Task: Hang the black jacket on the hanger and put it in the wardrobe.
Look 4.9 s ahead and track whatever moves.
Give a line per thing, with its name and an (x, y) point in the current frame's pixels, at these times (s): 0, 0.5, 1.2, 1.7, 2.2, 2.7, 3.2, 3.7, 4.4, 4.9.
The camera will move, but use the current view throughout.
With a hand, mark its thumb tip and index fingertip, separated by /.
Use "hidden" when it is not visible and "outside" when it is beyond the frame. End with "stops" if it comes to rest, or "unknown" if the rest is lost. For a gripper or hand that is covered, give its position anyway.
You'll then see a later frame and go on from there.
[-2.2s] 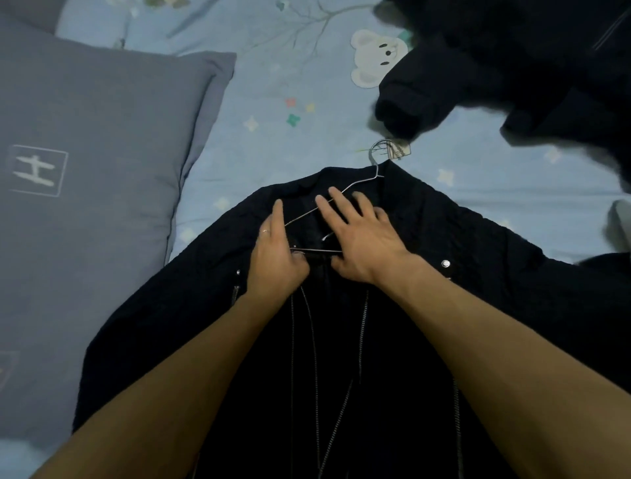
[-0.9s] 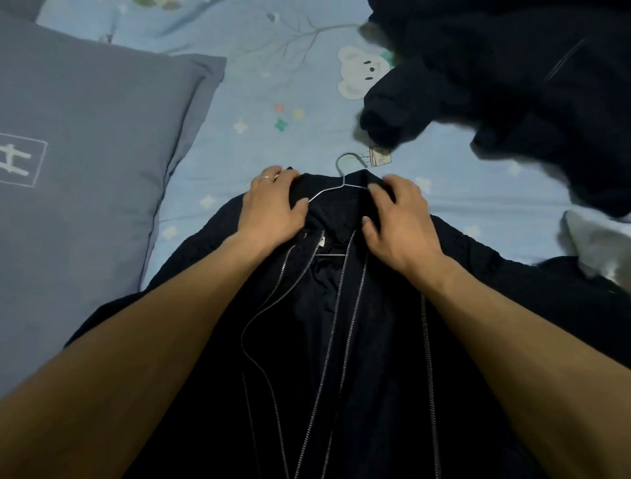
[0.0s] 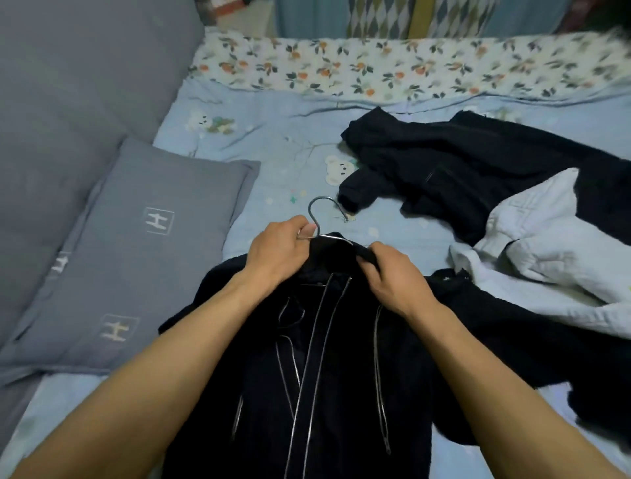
black zip-up bomber jacket: (311, 375) outside outside outside outside (330, 477) (308, 475) (275, 369) (167, 387) outside
metal wire hanger: (318, 236) (303, 174) (274, 122) (263, 65) (314, 85) outside outside hidden hidden hidden
left hand: (306, 228)/(305, 241) (274, 170)/(278, 198) (165, 197)/(167, 230) (164, 138)/(212, 126) (127, 87)/(160, 112) (207, 44)/(233, 76) outside unknown
right hand: (359, 257)/(370, 266) (437, 253)/(422, 235) (474, 217)/(449, 197) (506, 226)/(505, 154) (508, 180)/(518, 227) (612, 116)/(559, 142) outside unknown

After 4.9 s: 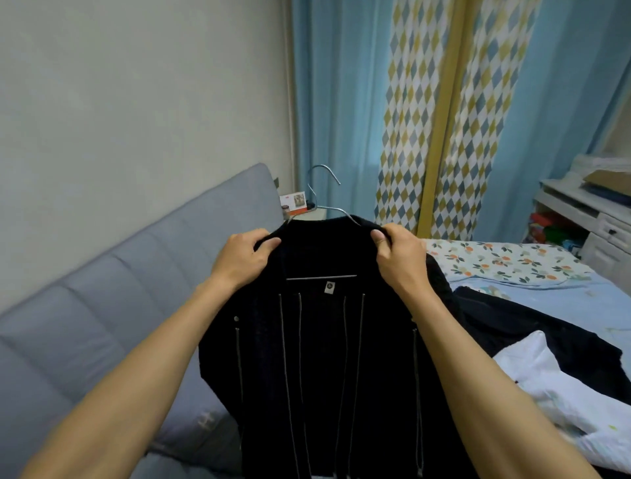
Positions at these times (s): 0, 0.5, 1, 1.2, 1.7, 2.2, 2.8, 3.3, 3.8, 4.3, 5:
black zip-up bomber jacket: (325, 356) (276, 380) outside hidden hidden hidden hidden hidden hidden hidden hidden
metal wire hanger: (317, 207) (256, 236) hidden hidden hidden hidden hidden hidden hidden hidden hidden
left hand: (276, 236)/(268, 252) (194, 293)/(199, 308) unknown
right hand: (376, 230)/(378, 244) (316, 252)/(312, 257) outside unknown

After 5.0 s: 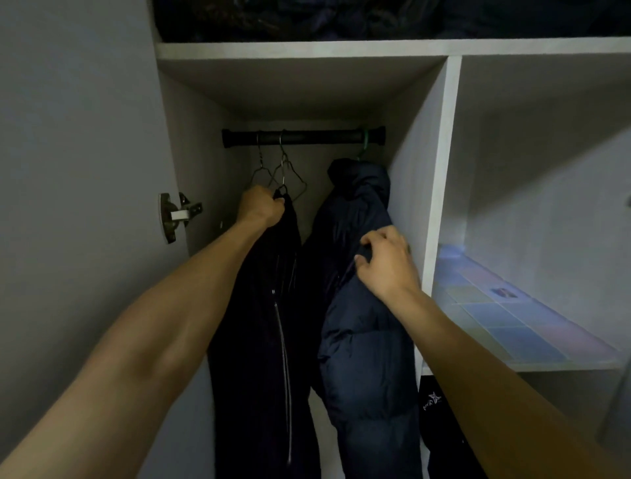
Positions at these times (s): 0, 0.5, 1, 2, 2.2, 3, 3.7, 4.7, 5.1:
black zip-up bomber jacket: (264, 341) (288, 296) (306, 290) (285, 318) (293, 321) (291, 327) stops
metal wire hanger: (283, 185) (310, 144) (324, 156) (321, 163) (323, 165) (318, 162) (318, 162) hidden hidden
metal wire hanger: (290, 176) (290, 176) (290, 176) (290, 176) (290, 176) (290, 176) (282, 185) (303, 193) (393, 369)
navy puffer coat: (360, 316) (366, 290) (375, 283) (356, 307) (362, 310) (366, 332) stops
left hand: (283, 196)/(272, 195) (311, 155)/(311, 169) (330, 164)/(324, 172) (319, 220)/(310, 199) (334, 224)/(327, 206) (296, 227)/(274, 214) (299, 203)/(304, 204) (376, 186)/(378, 197) (553, 416)/(544, 434)
right hand: (357, 255)/(362, 241) (375, 219)/(374, 213) (378, 218)/(369, 213) (342, 257)/(364, 242) (348, 268)/(370, 248) (346, 236)/(349, 219) (361, 243)/(353, 235) (424, 236)/(423, 236) outside

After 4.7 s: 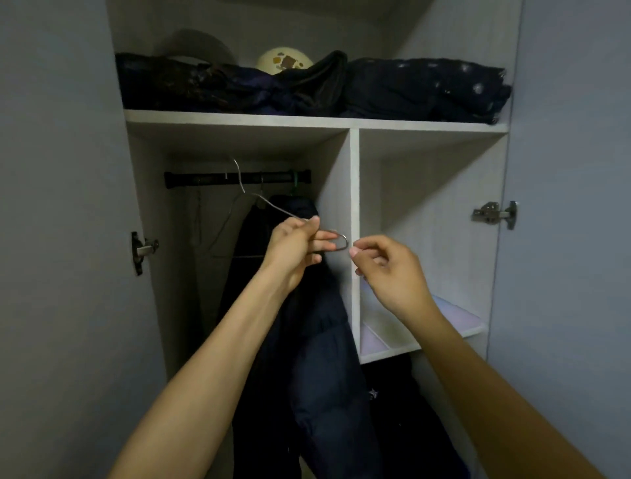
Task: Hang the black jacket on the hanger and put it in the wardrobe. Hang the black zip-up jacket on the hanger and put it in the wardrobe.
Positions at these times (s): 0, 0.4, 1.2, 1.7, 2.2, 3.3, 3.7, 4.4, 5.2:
metal wire hanger: (258, 225) (343, 346) hidden hidden hidden hidden hidden hidden hidden
left hand: (316, 217)/(318, 225) (437, 349)/(435, 361) unknown
right hand: (352, 249)/(351, 249) (480, 378)/(476, 393) unknown

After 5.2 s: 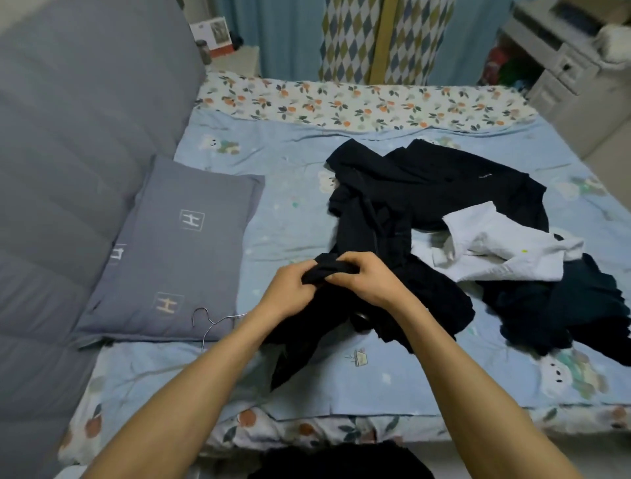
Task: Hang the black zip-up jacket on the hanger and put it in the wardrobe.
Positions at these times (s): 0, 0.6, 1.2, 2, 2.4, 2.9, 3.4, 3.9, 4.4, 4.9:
black blazer-style jacket: (335, 286) (343, 281) (379, 307) (436, 298) (438, 330) (454, 313) (441, 333) (433, 350) (418, 350) (428, 360)
left hand: (316, 285)/(323, 280) (322, 258)/(315, 232) (387, 242)/(391, 215) (356, 227)/(360, 224) (350, 240)/(340, 204) (422, 234)/(425, 214) (352, 244)/(365, 245) (393, 284)/(378, 284) (382, 291)/(373, 285) (429, 301)/(428, 309)
right hand: (325, 277)/(332, 278) (383, 253)/(380, 256) (401, 225)/(400, 224) (510, 180)/(499, 195) (495, 241)/(493, 233) (502, 196)/(490, 207) (503, 253)/(491, 241) (490, 290)/(486, 290) (478, 275)/(486, 286) (451, 306)/(463, 313)

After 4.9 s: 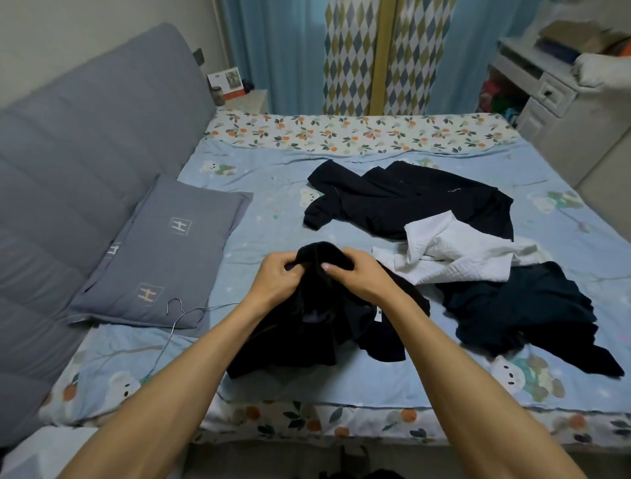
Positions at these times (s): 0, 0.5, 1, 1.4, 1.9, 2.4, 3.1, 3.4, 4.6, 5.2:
black blazer-style jacket: (306, 311) (308, 295) (318, 324) (324, 336) (324, 331) (327, 337) (323, 340) (322, 343) (366, 283) (483, 372)
left hand: (309, 263)/(311, 271) (285, 227)/(286, 239) (296, 260)/(297, 257) (299, 318)/(308, 304) (303, 312)/(302, 313) (307, 317)/(301, 316) (300, 340)/(303, 331) (302, 348)/(303, 342) (304, 172)/(313, 168) (339, 213)/(366, 186)
right hand: (323, 265)/(336, 273) (364, 223)/(361, 210) (355, 262)/(340, 267) (340, 303)/(332, 303) (334, 312)/(350, 300) (332, 306)/(340, 289) (328, 338)/(342, 327) (342, 332)/(341, 336) (474, 159)/(472, 182) outside

